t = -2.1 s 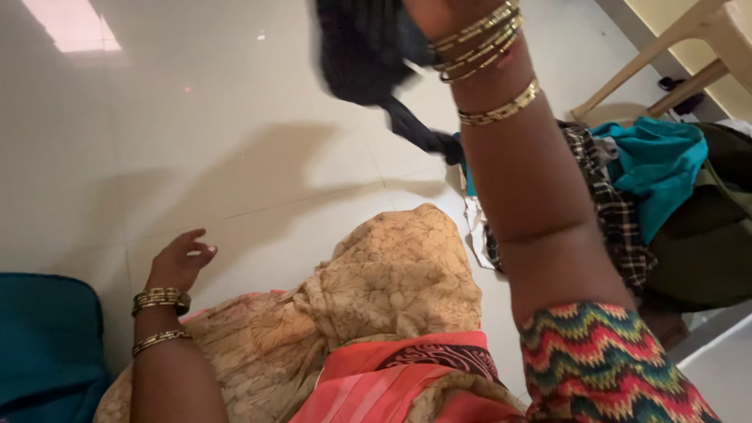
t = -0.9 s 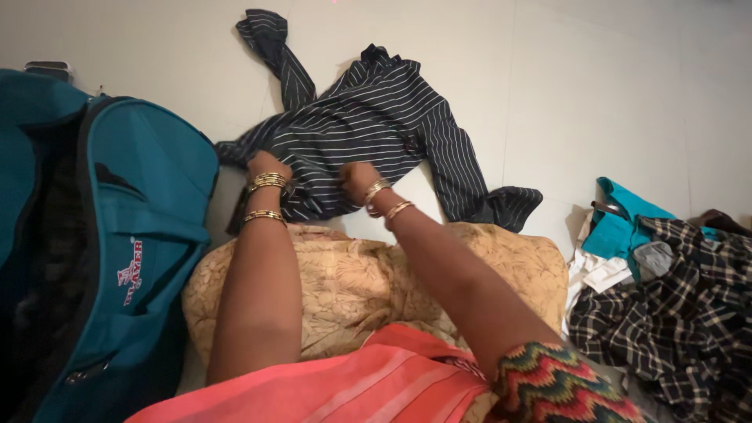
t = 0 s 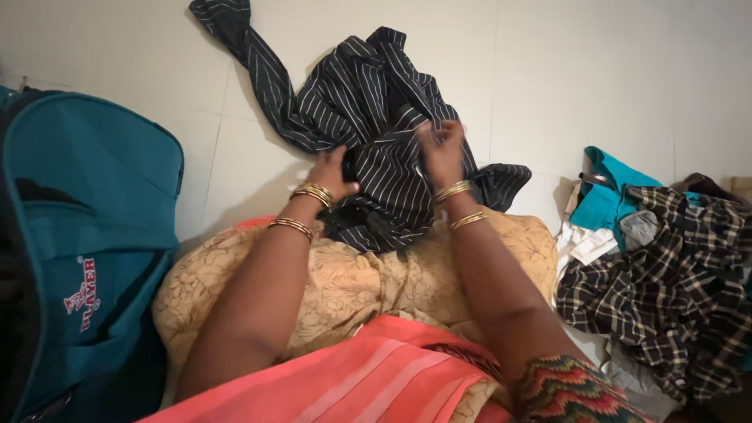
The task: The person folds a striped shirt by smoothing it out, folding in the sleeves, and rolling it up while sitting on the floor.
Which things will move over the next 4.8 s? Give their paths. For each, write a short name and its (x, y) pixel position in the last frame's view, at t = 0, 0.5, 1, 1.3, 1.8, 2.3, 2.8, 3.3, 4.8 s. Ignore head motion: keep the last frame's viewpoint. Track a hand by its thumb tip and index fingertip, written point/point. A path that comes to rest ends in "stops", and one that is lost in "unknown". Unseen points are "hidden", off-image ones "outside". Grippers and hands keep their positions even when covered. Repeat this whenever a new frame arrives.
black pinstriped shirt: (376, 135) (378, 134) (390, 127) (375, 125) (362, 132) (343, 133) (343, 125) (340, 124) (332, 132)
left hand: (353, 184)/(338, 147) (360, 184)/(346, 183) (367, 186)/(379, 162) (340, 188)/(317, 162) (331, 174)/(310, 147) (325, 170)/(304, 156) (337, 115)/(330, 113) (334, 110)/(329, 101) (347, 145)/(346, 144)
right hand: (418, 131)/(445, 123) (507, 133)/(515, 118) (491, 150)/(496, 120) (469, 169)/(477, 127) (421, 185)/(413, 185) (421, 169)/(425, 172) (395, 121)/(404, 103) (379, 74)/(402, 63) (381, 146)/(381, 140)

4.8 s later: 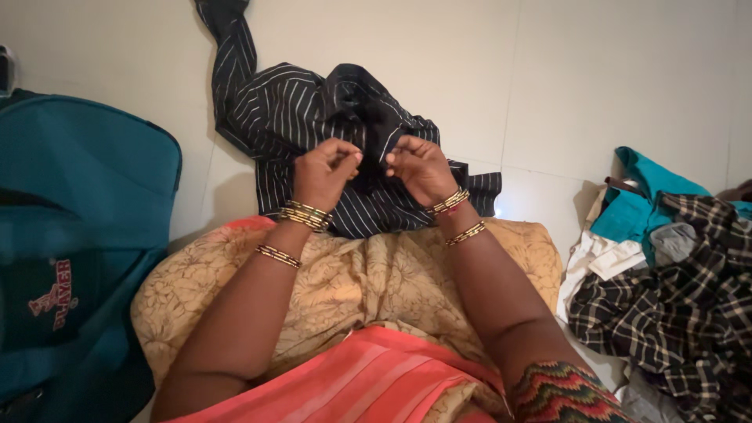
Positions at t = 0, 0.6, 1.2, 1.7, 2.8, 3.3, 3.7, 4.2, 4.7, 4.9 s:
left hand: (358, 153)/(357, 152) (366, 159)/(364, 157) (365, 158)/(360, 158) (362, 155)/(362, 154) (363, 157)/(362, 153) (364, 159)/(365, 152) (366, 161)/(361, 158) (356, 155)/(341, 133) (337, 131)/(316, 114) (327, 121)/(304, 105)
right hand: (394, 153)/(394, 147) (386, 161)/(385, 155) (377, 162)/(384, 167) (382, 155)/(388, 161) (384, 162)/(381, 164) (377, 164)/(379, 165) (368, 172)/(376, 165) (365, 169)/(373, 163) (394, 143)/(393, 139) (381, 156)/(394, 134)

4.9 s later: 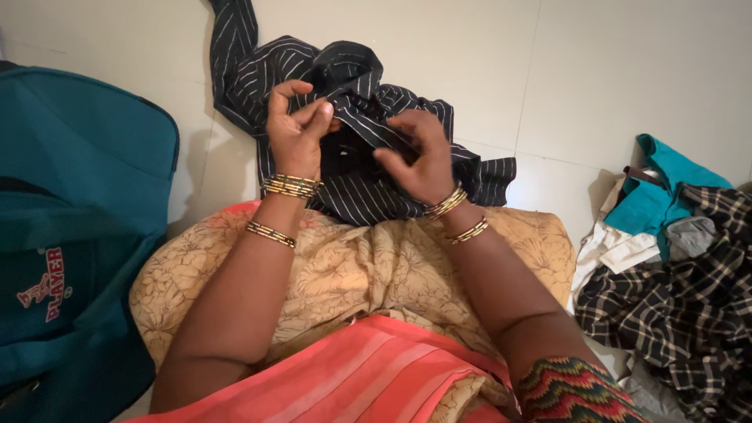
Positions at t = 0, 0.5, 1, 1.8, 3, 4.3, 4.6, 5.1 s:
left hand: (329, 106)/(307, 89) (358, 141)/(353, 113) (358, 163)/(344, 165) (361, 144)/(352, 139) (376, 150)/(370, 145) (369, 145)/(368, 134) (377, 143)/(375, 127) (380, 139)/(379, 136)
right hand: (385, 143)/(399, 120) (411, 117)/(421, 95) (428, 102)/(433, 93) (426, 105)/(432, 86) (401, 137)/(398, 126) (379, 148)/(388, 144) (389, 146)/(390, 143) (394, 143)/(390, 139)

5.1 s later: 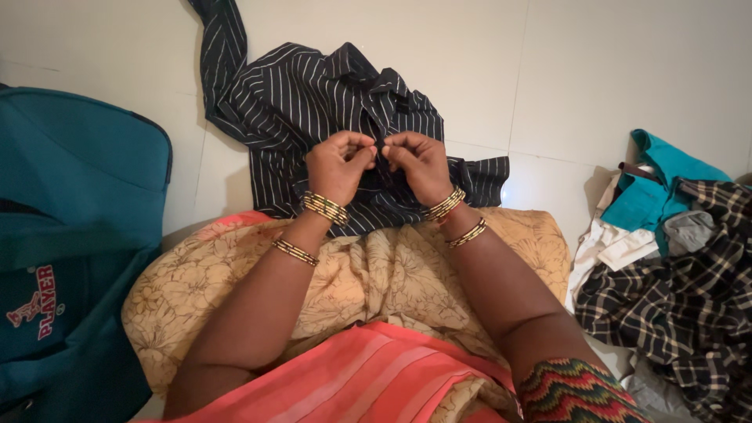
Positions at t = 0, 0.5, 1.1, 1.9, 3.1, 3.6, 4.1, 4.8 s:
left hand: (373, 146)/(372, 142) (373, 147)/(374, 142) (373, 146)/(373, 140) (367, 143)/(359, 127) (390, 167)/(387, 154) (389, 164)/(384, 159) (385, 169)/(380, 159) (394, 158)/(380, 157)
right hand: (388, 149)/(384, 145) (393, 145)/(388, 144) (393, 142)/(388, 147) (372, 155)/(381, 148) (411, 168)/(418, 145) (406, 163)/(410, 140) (405, 156)/(404, 148) (392, 176)/(399, 147)

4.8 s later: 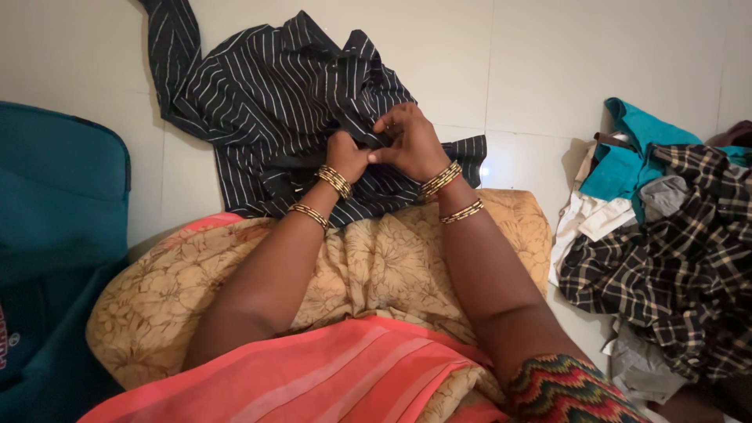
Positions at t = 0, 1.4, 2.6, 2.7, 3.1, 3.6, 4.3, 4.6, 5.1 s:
left hand: (374, 146)/(360, 145) (348, 162)/(347, 155) (356, 145)/(356, 145) (358, 147)/(358, 143) (359, 150)/(360, 141) (357, 149)/(359, 140) (355, 149)/(351, 129) (354, 150)/(349, 124) (350, 148)/(335, 121)
right hand: (374, 161)/(379, 131) (372, 139)/(377, 133) (368, 150)/(374, 154) (371, 144)/(378, 145) (366, 147)/(376, 140) (369, 146)/(371, 144) (374, 149)/(368, 149) (366, 151)/(365, 150) (354, 157)/(361, 146)

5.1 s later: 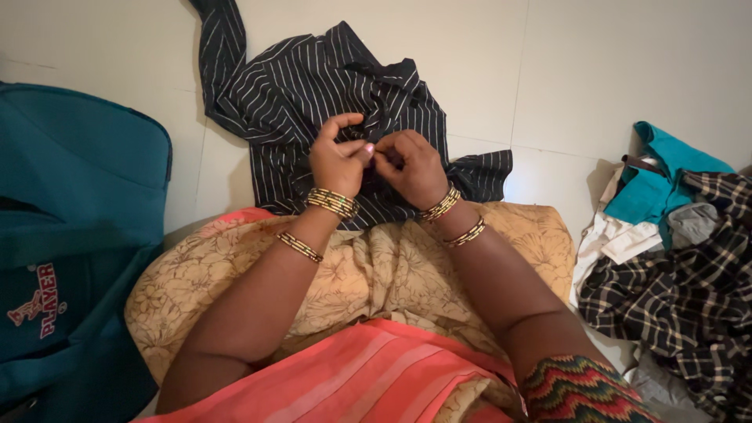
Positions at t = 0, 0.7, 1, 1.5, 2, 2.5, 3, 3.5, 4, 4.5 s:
left hand: (372, 146)/(359, 118) (380, 127)/(377, 114) (401, 151)/(389, 138) (374, 136)/(372, 132) (369, 137)/(370, 134) (374, 139)/(376, 144) (369, 141)/(365, 134) (372, 145)/(379, 138) (380, 153)/(375, 148) (375, 141)/(368, 138)
right hand: (377, 156)/(384, 146) (396, 121)/(402, 108) (400, 106)/(404, 91) (391, 144)/(389, 131) (409, 132)/(405, 128) (380, 158)/(393, 136) (389, 140)/(395, 135) (393, 137)/(397, 135) (388, 141)/(392, 138) (402, 132)/(404, 132)

